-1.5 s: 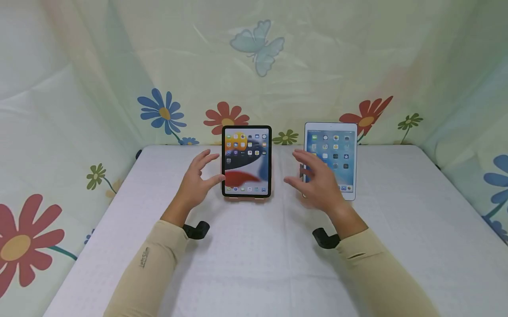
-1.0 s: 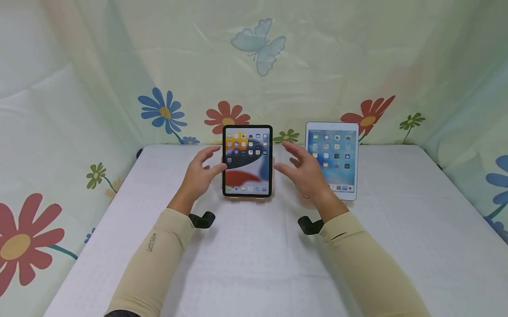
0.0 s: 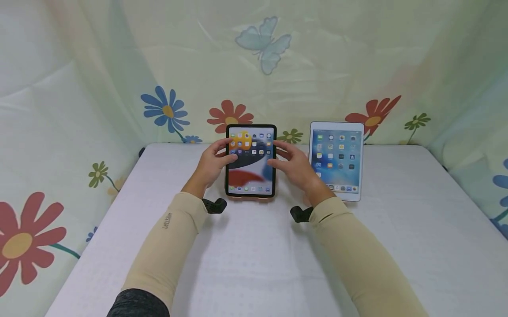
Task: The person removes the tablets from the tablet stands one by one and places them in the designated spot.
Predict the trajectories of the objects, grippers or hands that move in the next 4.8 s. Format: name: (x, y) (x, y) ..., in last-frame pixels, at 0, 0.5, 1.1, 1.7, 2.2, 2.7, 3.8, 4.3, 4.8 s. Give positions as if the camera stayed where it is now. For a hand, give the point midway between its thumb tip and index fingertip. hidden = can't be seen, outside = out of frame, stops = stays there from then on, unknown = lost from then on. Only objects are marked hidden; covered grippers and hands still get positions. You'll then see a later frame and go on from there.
black-framed tablet: (251, 161) (251, 161) (251, 161) (250, 160) (251, 158) (249, 159) (239, 175) (222, 185) (213, 189)
left hand: (245, 147) (246, 145) (249, 146) (248, 144) (248, 142) (246, 143) (233, 157) (217, 168) (207, 171)
right hand: (281, 150) (279, 149) (279, 147) (279, 146) (281, 143) (283, 145) (274, 159) (258, 169) (248, 172)

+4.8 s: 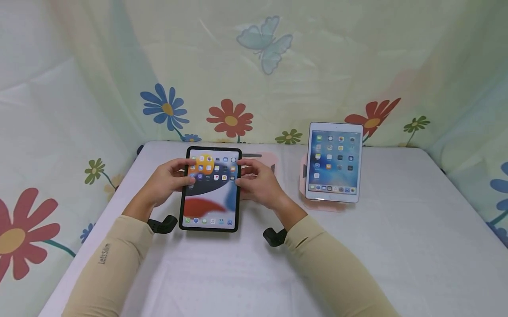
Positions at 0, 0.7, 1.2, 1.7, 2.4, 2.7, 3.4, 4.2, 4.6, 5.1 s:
black-framed tablet: (211, 188) (199, 191) (194, 197) (188, 200) (185, 203) (185, 204) (186, 205) stops
left hand: (205, 170) (193, 174) (188, 179) (185, 183) stops
right hand: (247, 172) (233, 174) (228, 179) (223, 183) (220, 189) (220, 190) (217, 194) stops

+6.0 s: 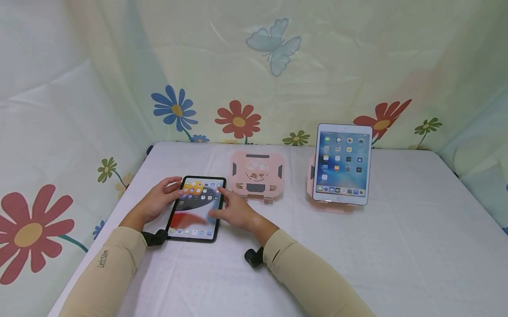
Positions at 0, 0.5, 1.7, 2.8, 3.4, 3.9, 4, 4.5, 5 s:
left hand: (194, 185) (195, 185) (218, 172) (277, 163) (305, 150) (325, 146) (328, 145) (338, 147) (339, 148)
right hand: (225, 199) (225, 199) (273, 185) (355, 170) (387, 154) (393, 149) (392, 148) (386, 150) (378, 149)

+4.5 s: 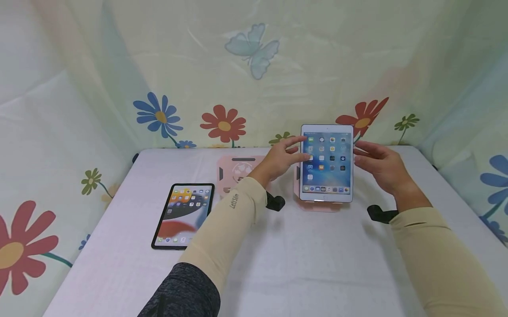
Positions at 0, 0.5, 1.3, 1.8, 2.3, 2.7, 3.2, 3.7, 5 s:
white-framed tablet: (326, 163) (326, 163) (327, 162) (327, 162) (328, 161) (329, 162) (339, 170) (355, 180) (387, 208)
left hand: (321, 147) (322, 148) (323, 149) (322, 149) (322, 146) (322, 148) (330, 158) (343, 167) (371, 194)
right hand: (366, 147) (359, 147) (358, 145) (359, 143) (361, 141) (364, 144) (374, 150) (388, 159) (417, 188)

